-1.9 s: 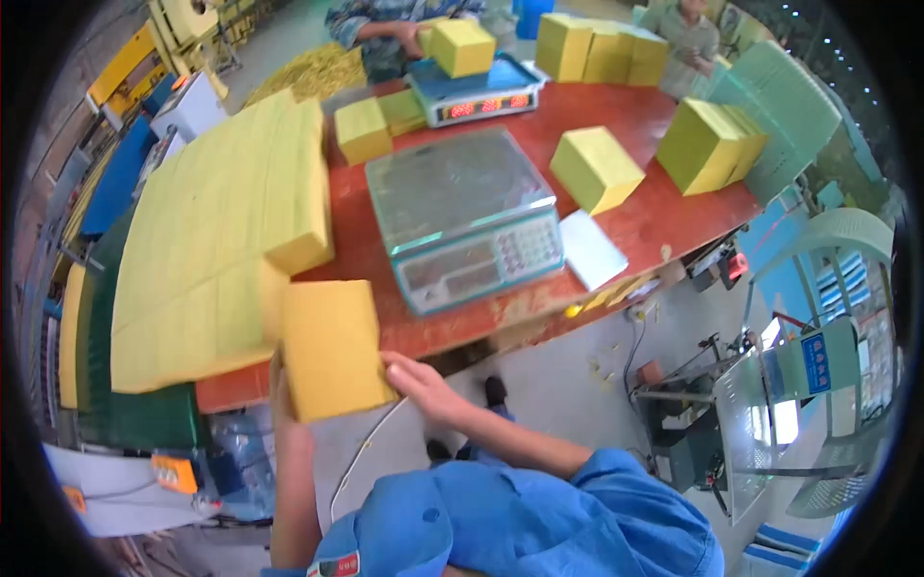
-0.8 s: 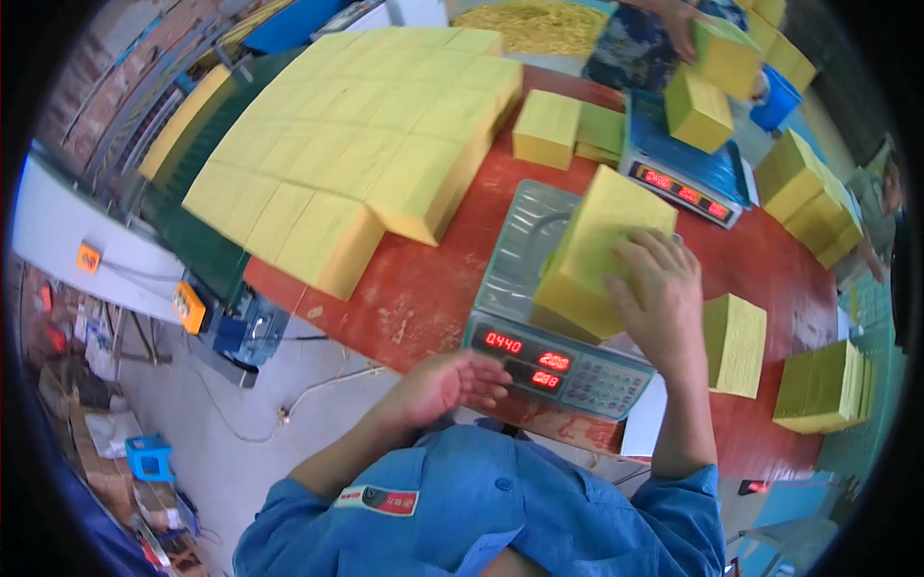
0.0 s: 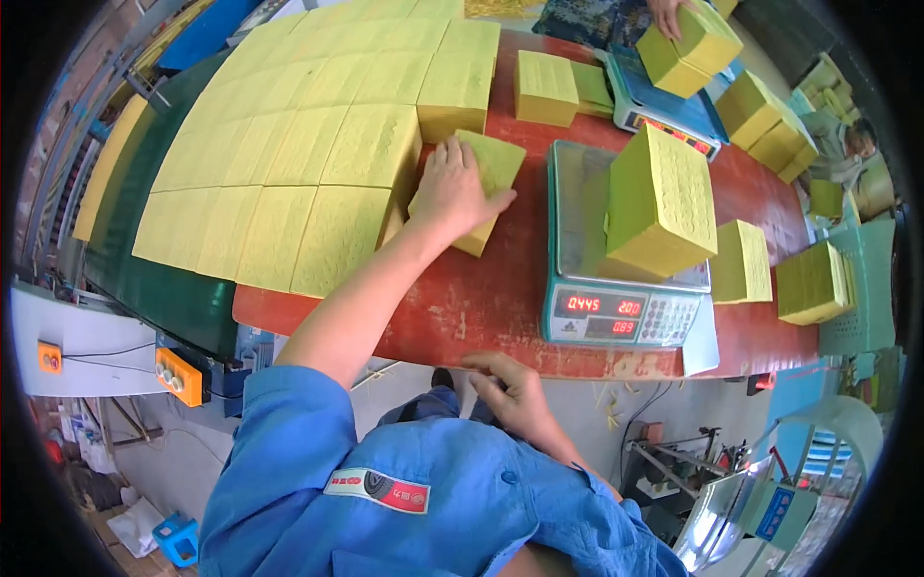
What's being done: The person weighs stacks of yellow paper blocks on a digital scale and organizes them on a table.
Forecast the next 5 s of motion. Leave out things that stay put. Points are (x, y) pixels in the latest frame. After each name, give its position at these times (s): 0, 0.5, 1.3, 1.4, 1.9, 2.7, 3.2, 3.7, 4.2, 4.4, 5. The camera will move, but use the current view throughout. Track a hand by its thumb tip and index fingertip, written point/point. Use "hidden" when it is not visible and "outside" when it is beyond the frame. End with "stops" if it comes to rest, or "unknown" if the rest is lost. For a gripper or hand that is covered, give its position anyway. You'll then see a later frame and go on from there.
yellow paper block: (658, 202) (658, 202) (658, 202) (658, 202) (658, 202) (658, 202) (658, 202) (638, 252) (628, 230) stops
yellow paper block: (469, 190) (463, 337) (451, 376) (456, 389) (715, 252) (708, 172) (699, 166) (687, 165) (695, 164) stops
left hand: (505, 193)/(460, 141) (465, 379)/(474, 305) (405, 422)/(422, 379) (429, 420)/(420, 381) (630, 262)/(632, 203) (707, 113)/(677, 131) (684, 112)/(653, 127) (627, 148)/(631, 143) (535, 184)/(539, 165) (440, 347)/(447, 359) (482, 392)/(487, 392)
right hand: (475, 381)/(469, 363) (446, 287)/(438, 241) (472, 362)/(483, 339) (479, 371)/(488, 349) (747, 254)/(692, 238) (727, 171)/(702, 173) (715, 178)/(688, 184) (722, 171)/(684, 146) (727, 232)/(711, 217) (663, 358)/(650, 352) (630, 400)/(619, 396)

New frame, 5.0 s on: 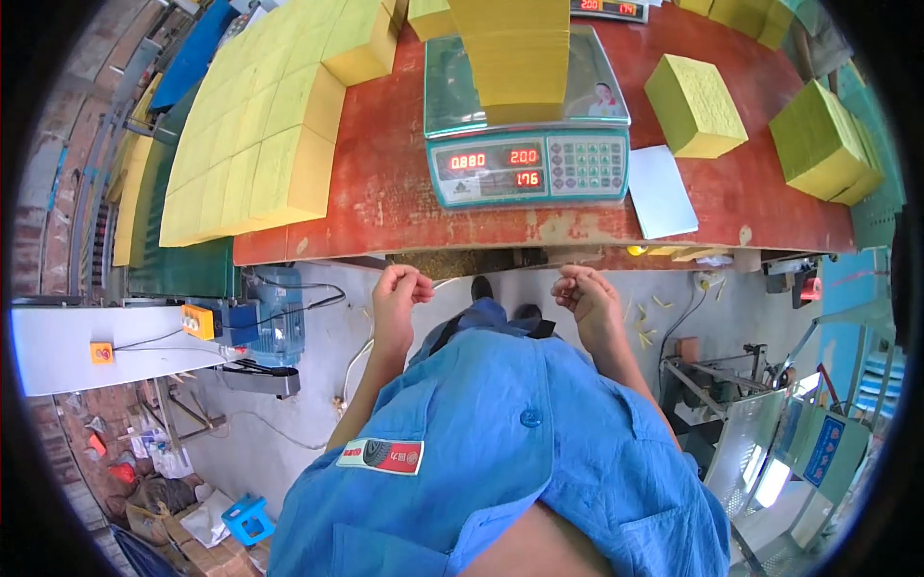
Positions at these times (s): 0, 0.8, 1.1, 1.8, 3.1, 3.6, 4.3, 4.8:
thin bunch of yellow paper sheets: outside outside outside outside outside outside (406, 216) outside
left hand: (411, 274)/(417, 274) (599, 210)/(599, 215) (729, 196)/(725, 192) (373, 116)/(382, 121) (450, 21)/(447, 17) (407, 1)/(405, 1) (401, 270)/(372, 247) outside
right hand: (582, 273)/(567, 269) (588, 272)/(575, 263) (626, 276)/(612, 268) (502, 263)/(493, 260) (465, 275)/(461, 256) (452, 262)/(447, 251) (446, 237)/(424, 210) outside

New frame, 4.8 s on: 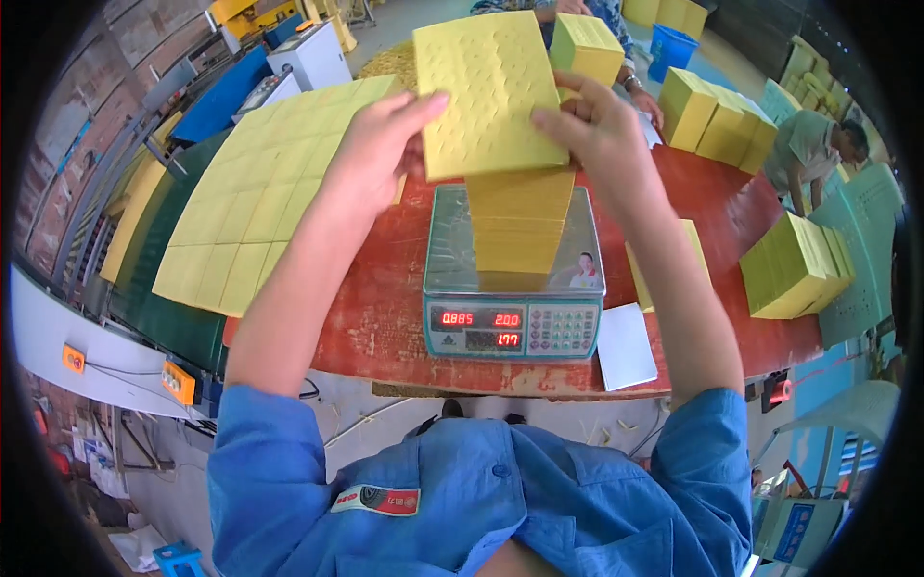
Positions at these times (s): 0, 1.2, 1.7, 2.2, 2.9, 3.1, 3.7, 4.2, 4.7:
yellow paper block: (517, 248) (517, 248) (517, 248) (517, 248) (517, 248) (517, 248) (500, 273) (506, 288) (719, 315)
yellow paper block: (518, 195) (518, 195) (518, 195) (518, 195) (518, 195) (518, 195) (506, 211) (506, 230) (733, 261)
thin bunch of yellow paper sheets: (488, 94) (526, 120) (523, 129) (523, 129) (523, 129) (523, 129) (491, 168) (485, 180) (718, 219)
left hand: (439, 100)/(442, 118) (480, 116)/(470, 136) (378, 199)/(385, 228) (359, 353)/(368, 372) (375, 251)/(393, 263) (398, 129)/(423, 147) (464, 155)/(472, 175) (469, 164)/(485, 182) (697, 198)/(690, 207)
right hand: (540, 118)/(543, 91) (568, 132)/(575, 114) (634, 217)/(623, 198) (614, 337)/(603, 329) (608, 320)/(596, 314) (596, 196)/(579, 193) (566, 236)/(559, 225) (523, 302)/(495, 298) (744, 326)/(729, 304)

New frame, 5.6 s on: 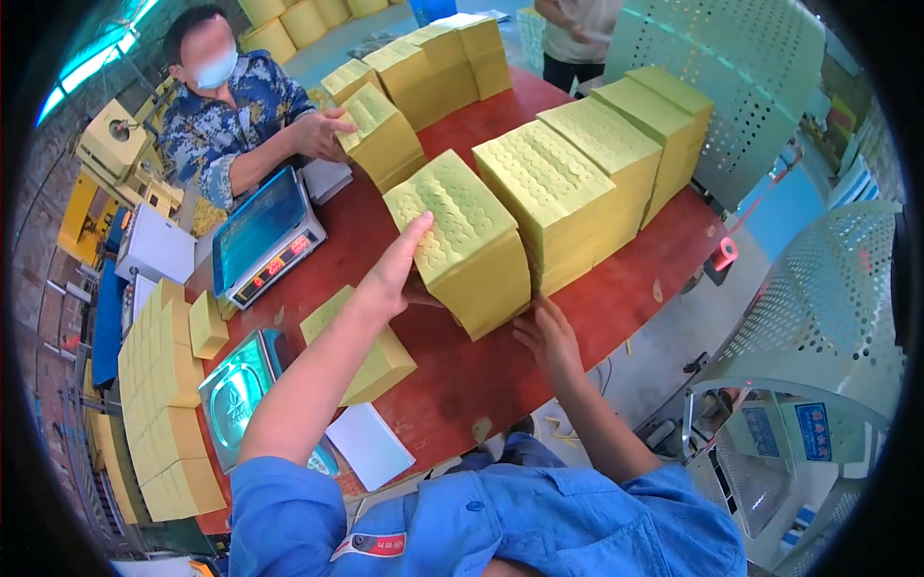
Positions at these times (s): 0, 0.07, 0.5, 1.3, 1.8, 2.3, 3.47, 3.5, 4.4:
yellow paper block: hidden hidden hidden (157, 413) (190, 378) (199, 381) (241, 536) (239, 537) (212, 412)
left hand: (424, 212)/(450, 229) (433, 210)/(456, 227) (397, 229)/(423, 228) (179, 480)/(188, 474) (185, 356)/(176, 348) (189, 362)/(182, 354) (235, 534)/(224, 520) (237, 537)/(227, 523) (249, 442)/(255, 437)
right hand: (538, 310)/(529, 298) (533, 320)/(530, 303) (523, 354)/(516, 338) (277, 537)/(272, 533) (284, 528)/(274, 516) (275, 526)/(270, 516) (277, 546)/(277, 538) (275, 547)/(274, 538) (206, 398)/(205, 382)

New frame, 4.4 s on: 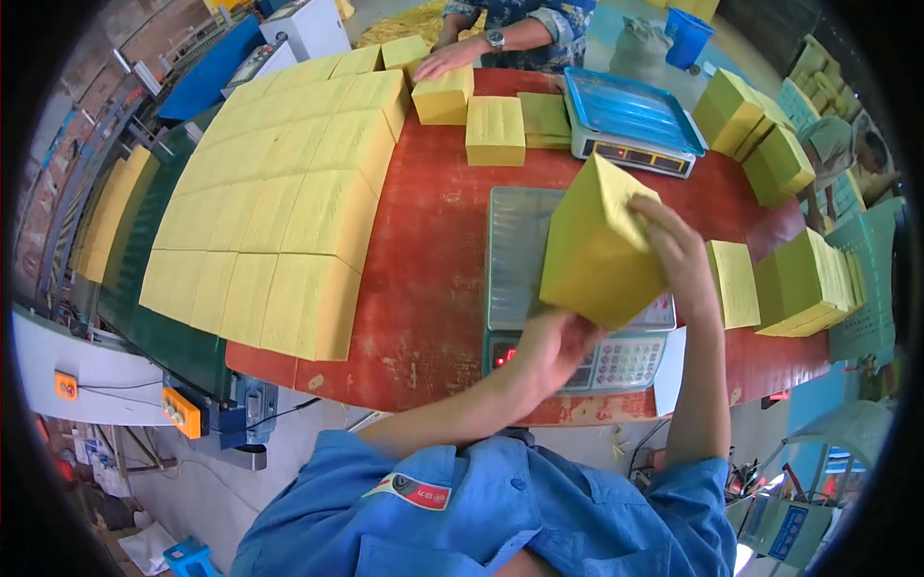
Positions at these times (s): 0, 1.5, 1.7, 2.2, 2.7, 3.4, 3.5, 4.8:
yellow paper block: (443, 94) (443, 94) (443, 94) (443, 94) (413, 212) (435, 392) (431, 395) (632, 197)
left hand: (580, 304)/(595, 303) (404, 66)/(409, 71) (408, 66)/(413, 71) (431, 90)/(424, 86) (431, 162)/(415, 171) (394, 383)/(385, 357) (394, 413)/(394, 388) (623, 157)/(593, 158)
right hand: (652, 229)/(638, 207) (402, 376)/(398, 356) (402, 377)/(398, 358) (405, 372)/(401, 356) (409, 421)/(401, 403) (479, 415)/(459, 414) (474, 420)/(456, 418) (672, 250)/(649, 232)

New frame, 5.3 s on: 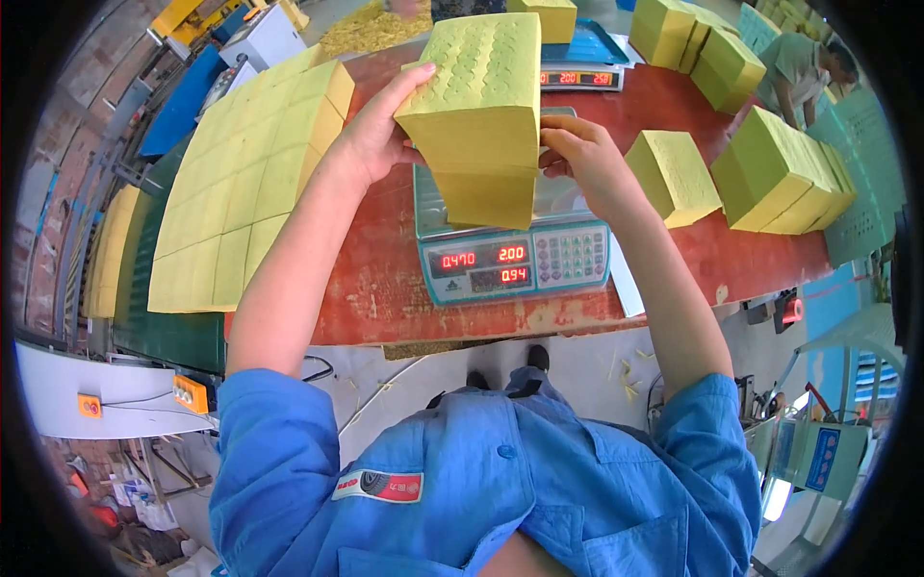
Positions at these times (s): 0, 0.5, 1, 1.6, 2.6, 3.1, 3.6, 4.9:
yellow paper block: (487, 198) (487, 198) (515, 173) (516, 185) (500, 170) stops
yellow paper block: (475, 91) (483, 93) (489, 74) (489, 88) (497, 91) stops
left hand: (429, 65)/(447, 85) (430, 104)/(452, 97) (443, 98)/(464, 96) (444, 84)/(458, 67) (385, 421)/(394, 419) (405, 393)/(418, 397) (658, 276)/(658, 272) (426, 97)/(424, 95)
right hand: (546, 133)/(527, 129) (584, 117)/(571, 106) (546, 81)/(516, 88) (549, 81)/(524, 81) (516, 407)/(505, 409) (508, 399)/(498, 400) (616, 368)/(602, 365) (550, 353)/(548, 355)

